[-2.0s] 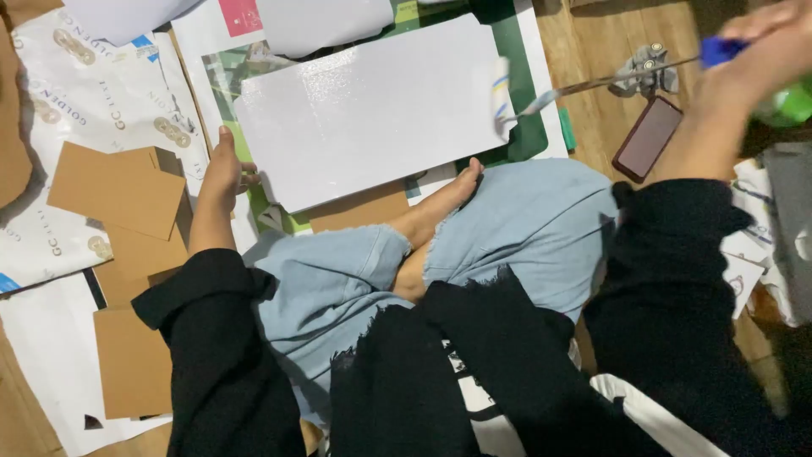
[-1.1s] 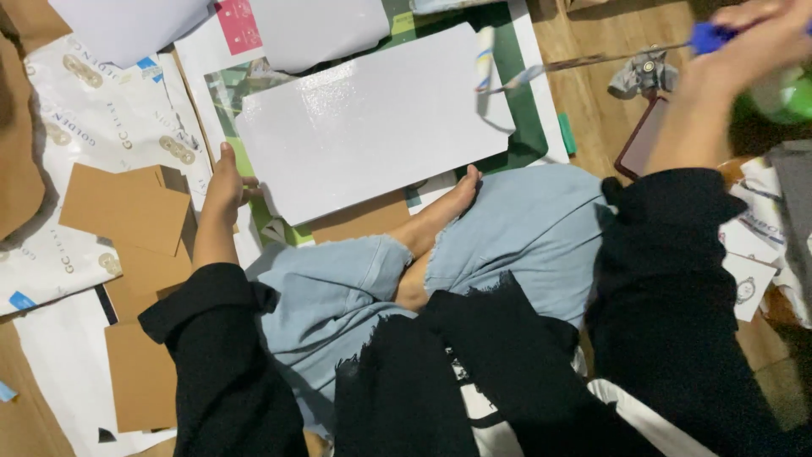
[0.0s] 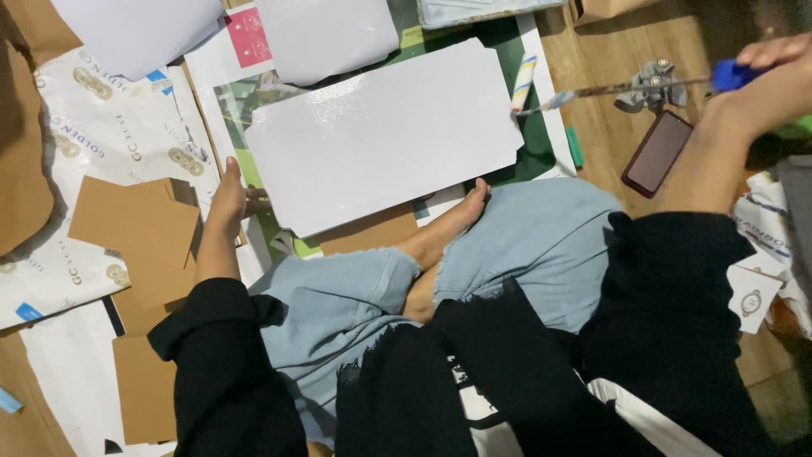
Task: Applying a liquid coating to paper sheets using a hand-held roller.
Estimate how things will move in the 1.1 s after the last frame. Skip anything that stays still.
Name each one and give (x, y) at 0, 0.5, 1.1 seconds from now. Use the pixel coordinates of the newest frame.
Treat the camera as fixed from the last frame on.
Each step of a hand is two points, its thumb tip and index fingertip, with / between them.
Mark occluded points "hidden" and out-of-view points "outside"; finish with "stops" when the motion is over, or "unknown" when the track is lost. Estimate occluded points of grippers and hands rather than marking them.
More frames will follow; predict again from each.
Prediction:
paint roller with blue handle: (679, 83) (613, 97) (674, 132)
right hand: (805, 36)/(787, 57) (705, 52)/(709, 62) outside/(778, 107)

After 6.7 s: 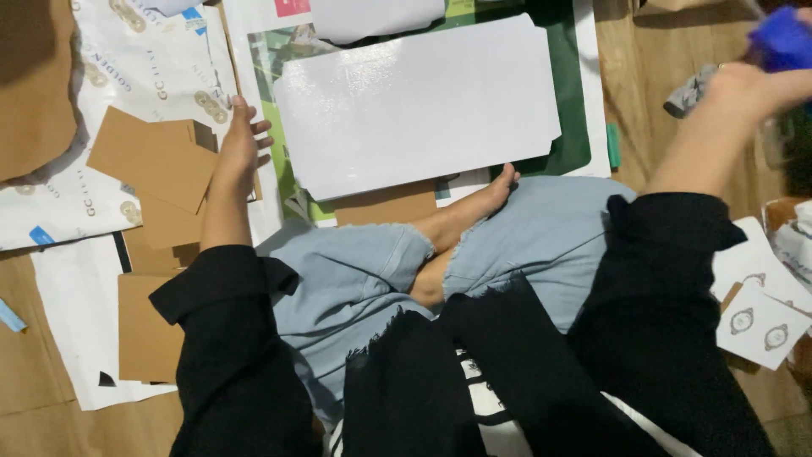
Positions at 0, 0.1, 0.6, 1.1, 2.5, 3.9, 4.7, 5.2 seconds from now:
paint roller with blue handle: hidden (695, 29) (619, 29) stops
left hand: (236, 100)/(256, 110) (254, 106)/(266, 122) (283, 116)/(281, 135) (289, 116)/(284, 138) (293, 118)/(280, 131) (280, 113)/(279, 127) (296, 112)/(281, 114) (305, 138)/(287, 110)

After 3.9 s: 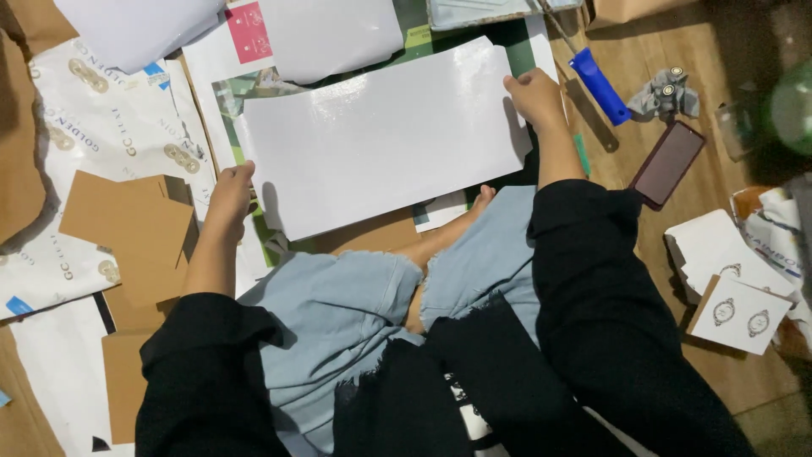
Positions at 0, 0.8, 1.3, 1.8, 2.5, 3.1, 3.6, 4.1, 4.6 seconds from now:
glossy white paper sheet: (383, 140) (387, 140) (385, 146) (378, 151) (377, 122) (371, 144) (370, 142) (372, 139) (303, 95)
left hand: (248, 162)/(250, 174) (264, 160)/(250, 162) (277, 183)/(256, 157) (284, 186)/(265, 154) (230, 186)/(213, 169) (253, 187)/(233, 168) (247, 194)/(232, 172) (240, 191)/(233, 176) (163, 181)/(151, 164)
right hand: (509, 78)/(519, 84) (503, 72)/(505, 71) (508, 100)/(508, 77) (489, 131)/(470, 81) (532, 104)/(526, 47) (493, 138)/(497, 82) (501, 135)/(502, 78) (507, 129)/(503, 80) (477, 108)/(472, 48)

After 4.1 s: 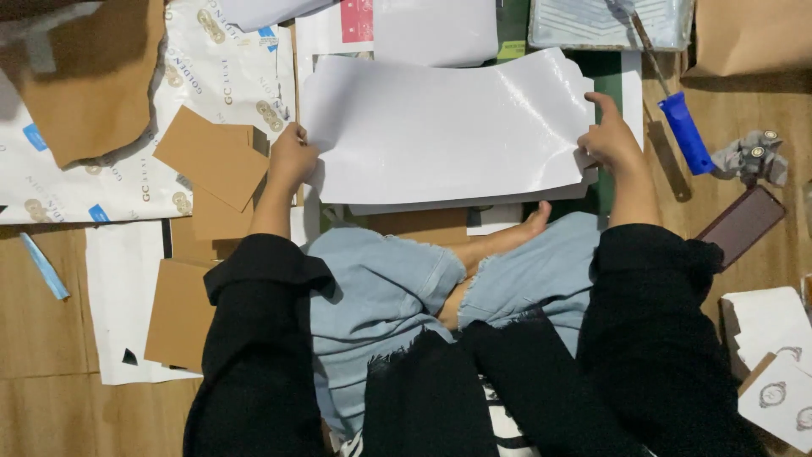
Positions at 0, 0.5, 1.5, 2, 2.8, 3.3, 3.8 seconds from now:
paint roller with blue handle: (664, 84) (664, 84) (664, 84) (664, 84) (667, 38) outside (603, 36)
glossy white paper sheet: (447, 129) (397, 74) (254, 109) stops
left hand: (310, 153)/(307, 139) (250, 125)/(245, 107) (180, 146)/(122, 120) (366, 166)/(376, 150) (362, 174)/(376, 156) stops
right hand: (579, 148)/(586, 100) (557, 119)/(567, 61) (696, 131)/(715, 125) (721, 140)/(692, 152) (663, 40)/(678, 24) (641, 22)/(654, 25) (575, 88)/(597, 64)

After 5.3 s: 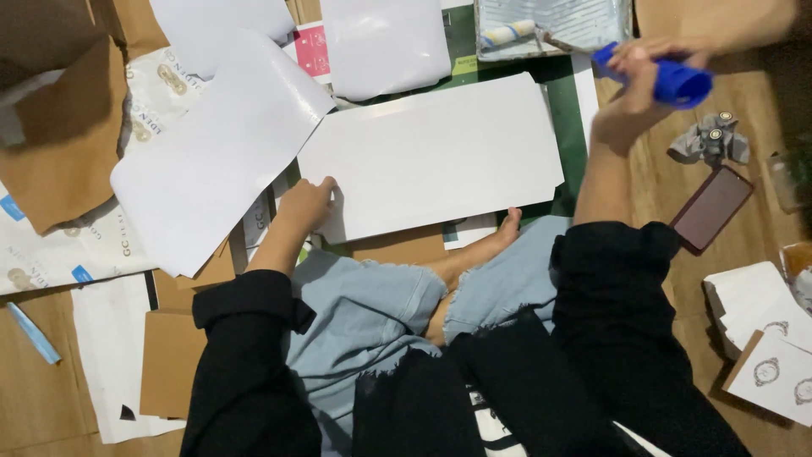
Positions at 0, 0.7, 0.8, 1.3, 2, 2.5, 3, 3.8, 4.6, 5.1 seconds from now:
paint roller with blue handle: (599, 57) (560, 17) (561, 11) (573, 28) (577, 13) (557, 5) (555, 9) (529, 41) (602, 54) (634, 59)
left hand: (328, 198)/(330, 184) (335, 200)/(330, 186) (337, 199)/(331, 187) (329, 202)/(330, 187) (330, 202)/(331, 186) (328, 204)/(330, 187) (328, 201)/(331, 186) (331, 209)/(330, 191) (194, 194)/(176, 189) (149, 264)/(149, 273)
right hand: (637, 52)/(657, 54) (589, 14)/(587, 30) (588, 12)/(584, 28) (593, 1)/(591, 19) (597, 15)/(593, 28) (551, 18)/(551, 28) (531, 31)/(540, 34) (507, 86)/(514, 66) unknown

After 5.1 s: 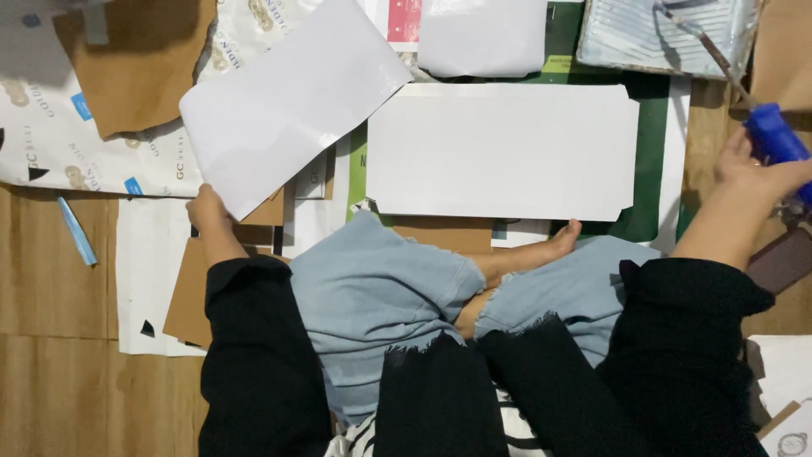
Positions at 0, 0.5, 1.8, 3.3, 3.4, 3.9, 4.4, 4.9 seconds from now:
paint roller with blue handle: (743, 94) (698, 112) (698, 112) (698, 112) (698, 112) (698, 112) (698, 112) (712, 96)
glossy white paper sheet: (289, 104) (304, 84) (429, 154) outside outside (327, 8) stops
left hand: (203, 191)/(198, 200) (196, 145)/(179, 145) (295, 163)/(290, 155) (119, 69)/(132, 12) (175, 73)/(199, 40) (289, 92)/(283, 84) (409, 170)/(411, 143) (425, 166)/(439, 149)
right hand: outside/(780, 155) (715, 137)/(682, 134) (551, 143)/(554, 134) (497, 7)/outside (458, 46)/(461, 41) (380, 80)/(379, 74) (717, 111)/(729, 92) (719, 168)/(743, 164)

